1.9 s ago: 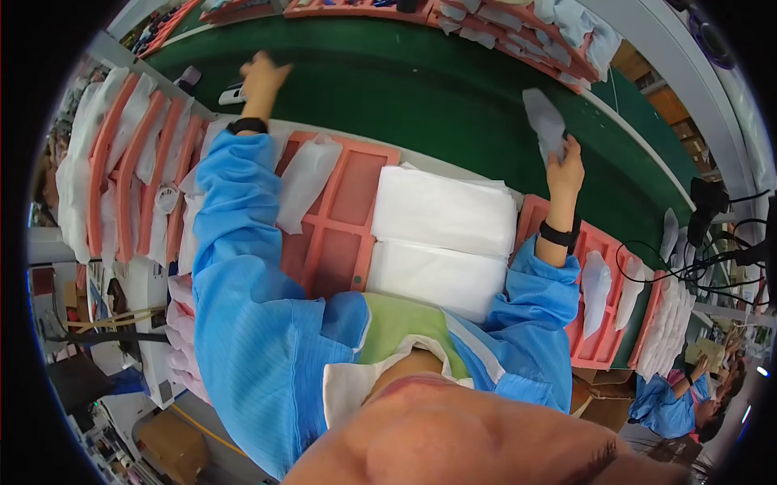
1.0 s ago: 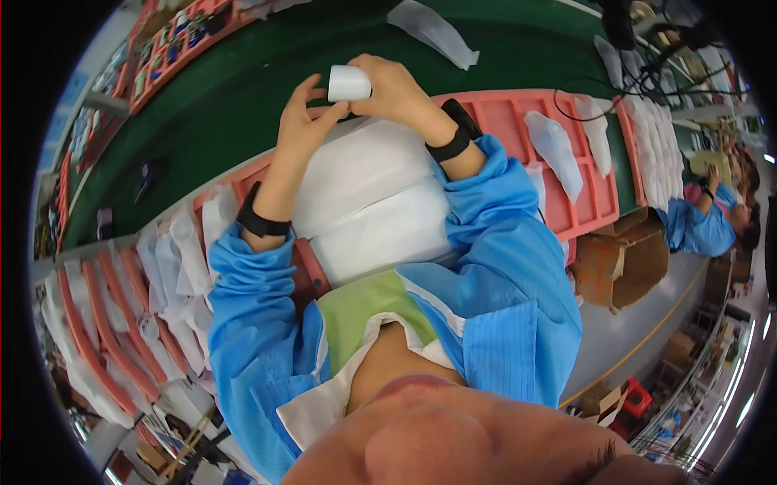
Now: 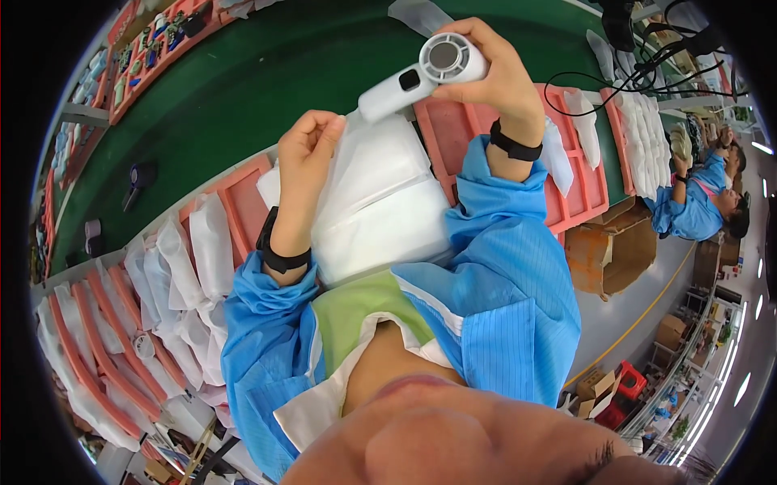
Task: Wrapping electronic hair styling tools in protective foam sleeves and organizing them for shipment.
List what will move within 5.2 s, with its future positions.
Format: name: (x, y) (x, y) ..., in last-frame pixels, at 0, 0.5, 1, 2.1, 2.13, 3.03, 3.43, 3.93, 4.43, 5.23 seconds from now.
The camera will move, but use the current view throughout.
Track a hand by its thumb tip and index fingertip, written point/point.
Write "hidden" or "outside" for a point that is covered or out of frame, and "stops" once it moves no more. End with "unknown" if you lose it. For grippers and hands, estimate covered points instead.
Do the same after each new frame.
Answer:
white styling tool: (422, 76) (408, 79) (312, 129) (282, 126) (279, 120) (261, 211) (230, 319) (241, 307) hidden hidden
white foam sleeve: (362, 152) (360, 138) (286, 125) (296, 124) (294, 117) (290, 188) (243, 311) (250, 301) hidden hidden
dark gray and purple styling tool: (138, 182) (138, 182) (138, 182) (138, 182) (138, 182) (138, 182) (138, 182) (138, 182) (177, 152) (364, 73)
left hand: (343, 122)/(341, 128) (329, 116)/(329, 123) (265, 120)/(271, 117) (275, 148)/(239, 114) (269, 142)/(232, 112) (274, 209)/(238, 183) (255, 299)/(221, 278) (245, 278)/(224, 273) (198, 140)/(176, 127) (395, 144)/(382, 125)
right hand: (433, 90)/(436, 34) (416, 100)/(424, 34) (322, 154)/(290, 107) (311, 148)/(303, 113) (312, 147)/(304, 113) (339, 215)/(311, 188) (355, 214)/(317, 199) (358, 197)/(324, 184) (355, 177)/(322, 161) (370, 94)/(378, 61)

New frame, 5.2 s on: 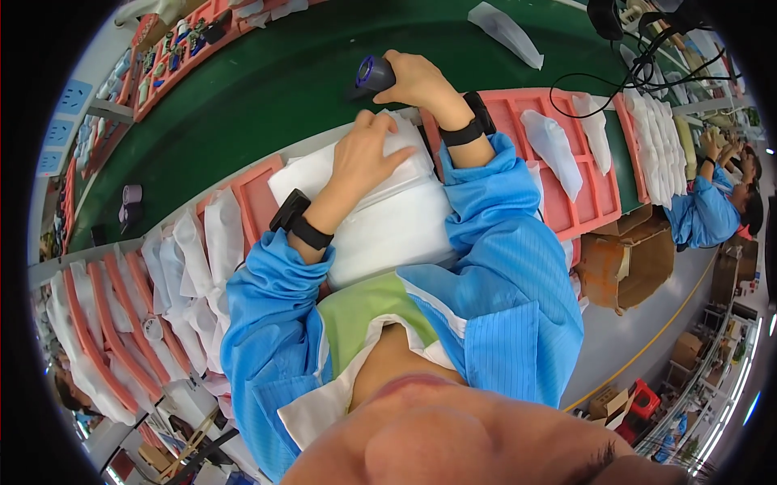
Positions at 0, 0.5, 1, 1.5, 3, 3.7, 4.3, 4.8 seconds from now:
dark gray and purple styling tool: (371, 78) (404, 59) (407, 83) (407, 89) (285, 111) (264, 127) (218, 211) (246, 148)
white foam sleeve: (334, 164) (381, 148) (360, 147) (360, 149) (297, 102) (272, 127) (227, 222) (247, 147)
left hand: (402, 145)/(390, 127) (384, 142)/(376, 142) (356, 131)/(350, 137) (345, 131)/(341, 138) (298, 139)/(266, 106) (265, 125)/(244, 117) (242, 180)/(214, 160) (289, 121)/(255, 92)
right hand: (380, 98)/(387, 67) (401, 72)/(410, 30) (427, 109)/(410, 53) (430, 112)/(415, 50) (331, 155)/(314, 116) (321, 166)/(315, 138) (333, 158)/(310, 143) (313, 156)/(297, 112)

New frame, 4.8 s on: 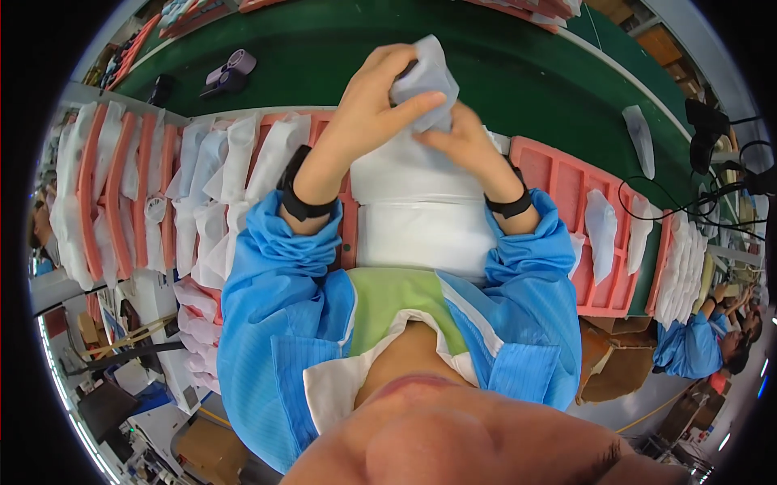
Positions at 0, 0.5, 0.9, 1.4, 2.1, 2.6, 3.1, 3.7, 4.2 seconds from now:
dark gray and purple styling tool: (424, 87) (580, 89) (628, 125) stops
white foam sleeve: (426, 87) (582, 91) (627, 127) stops
dark gray and purple styling tool: (226, 84) (211, 75) (357, 64) (503, 78) (581, 102) (481, 113) (468, 100) (418, 101) (417, 83)
white foam sleeve: hidden hidden hidden (458, 157) (463, 153) (426, 94) (459, 85) (430, 97) (421, 83)
left hand: (425, 89)/(405, 46) (228, 81)/(225, 66) (356, 56)/(349, 44) (466, 126)/(462, 103) (456, 137)/(454, 134) (407, 85)/(413, 79) (445, 134)/(451, 126) (418, 116)/(399, 68) (423, 109)/(403, 85)
right hand: (417, 131)/(422, 86) (526, 79)/(546, 61) (448, 96)/(468, 56) (482, 91)/(500, 59) (578, 119)/(584, 78) (475, 137)/(469, 86) (447, 115)/(471, 55) (423, 136)/(436, 76) (433, 121)/(445, 96)

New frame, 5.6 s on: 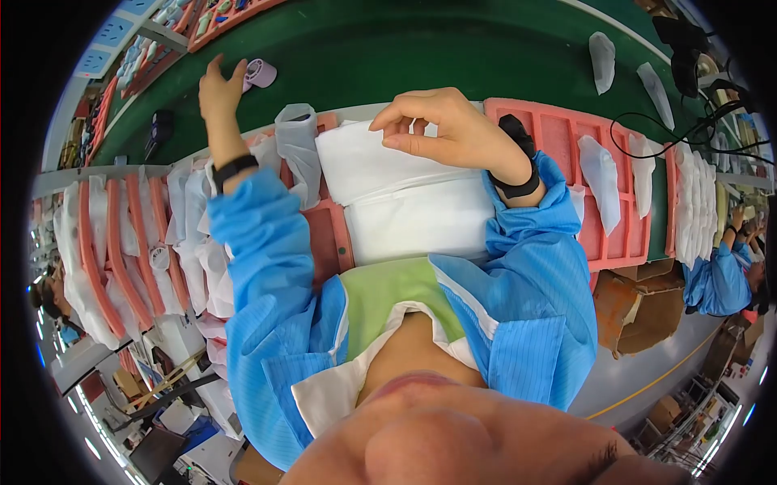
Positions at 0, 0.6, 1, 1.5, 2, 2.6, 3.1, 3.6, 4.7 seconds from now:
lilac styling tool: (257, 75) (346, 70) (431, 52) (476, 56) (455, 85) (391, 92) (354, 102) (364, 83) (350, 92)
white foam sleeve: hidden hidden (431, 138) (446, 138) (412, 110) (388, 79) (348, 92) (378, 74) (360, 87)
left hand: (249, 63)/(224, 57) (357, 80)/(348, 44) (436, 103)/(416, 60) (442, 143)/(433, 136) (384, 95)/(385, 98) (388, 116)/(378, 88) (377, 108)/(357, 69) (360, 104)/(332, 78) (364, 104)/(350, 102)
right hand: (390, 143)/(377, 132) (391, 97)/(390, 59) (436, 73)/(443, 34) (484, 76)/(487, 31) (465, 106)/(451, 50) (390, 112)/(378, 62) (374, 134)/(379, 74) (398, 99)/(401, 69) (390, 108)/(385, 83)

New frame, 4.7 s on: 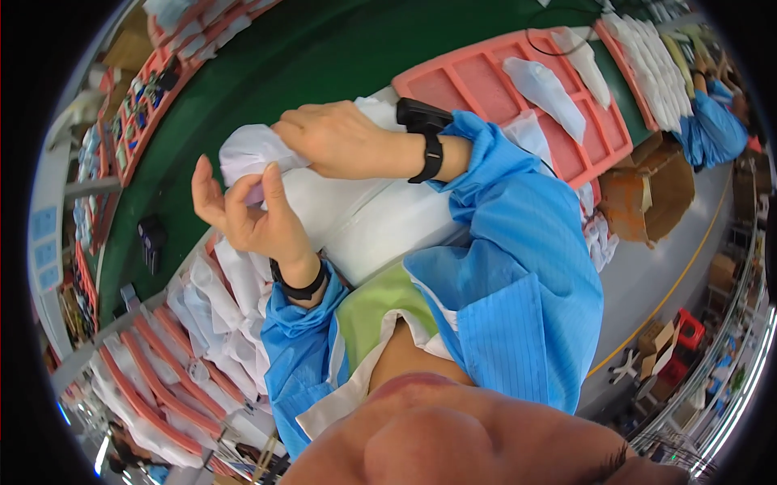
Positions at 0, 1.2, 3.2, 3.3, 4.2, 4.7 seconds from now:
lilac styling tool: (257, 158) (578, 89) (624, 125) stops
white foam sleeve: (260, 152) (577, 88) (624, 129) stops
dark gray and purple styling tool: (151, 240) (151, 240) (151, 240) (151, 240) (173, 198) (175, 204)
light blue styling tool in foam sleeve: (528, 137) (528, 137) (606, 139) (605, 136) (597, 140) (597, 140)
left hand: (273, 163)/(259, 171) (211, 168)/(209, 166) (226, 168)/(224, 162) (229, 167)/(226, 159) (190, 193)/(169, 198) (192, 200)/(171, 200)
right hand: (304, 145)/(285, 128) (580, 123)/(592, 97) (592, 118)/(598, 88) (593, 119)/(597, 89) (383, 23)/(371, 10) (325, 78)/(311, 70)

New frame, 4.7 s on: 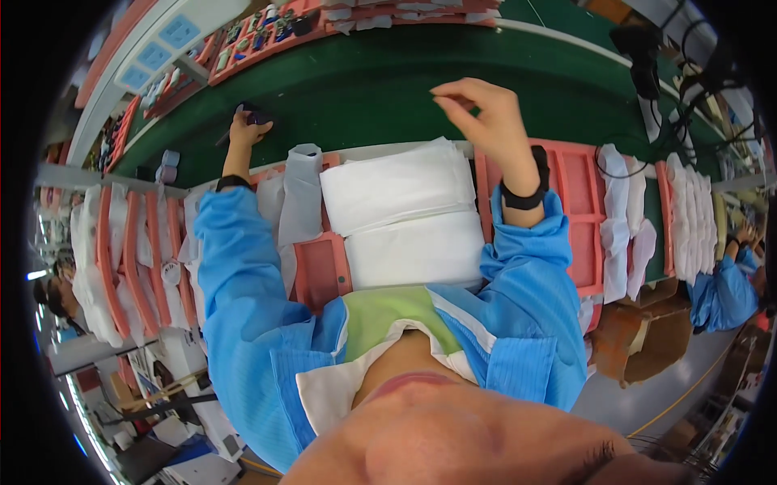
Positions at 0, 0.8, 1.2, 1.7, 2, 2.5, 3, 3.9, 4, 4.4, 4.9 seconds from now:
dark gray and purple styling tool: (251, 119) (481, 65) (497, 74) (466, 105) (412, 118) (407, 111) (358, 118) (367, 99) (373, 106) (504, 67) (561, 105)
white foam sleeve: hidden (402, 168) (437, 173) (413, 154) (369, 120) (395, 105) (353, 110) (370, 101) (375, 109) (505, 67) (560, 107)
dark gray and purple styling tool: hidden (302, 87) (302, 87) (302, 87) (302, 87) (302, 87) (302, 87) (302, 87) (302, 87) (302, 87) (361, 88)
left hand: (268, 125)/(251, 113) (444, 176)/(440, 157) (437, 173)/(433, 165) (394, 138)/(394, 140) (347, 119)/(350, 117) (396, 150)/(397, 141) (371, 140)/(342, 101) (354, 126)/(339, 123) (341, 118)/(329, 117) (316, 76)/(291, 71) (355, 107)/(348, 83)
right hand: (446, 100)/(440, 88) (470, 87)/(484, 59) (513, 79)/(506, 60) (482, 135)/(474, 89) (415, 149)/(397, 103) (400, 138)/(393, 86) (384, 165)/(380, 111) (387, 153)/(394, 127) (405, 144)/(411, 120) (506, 88)/(515, 66) (435, 100)/(439, 73)

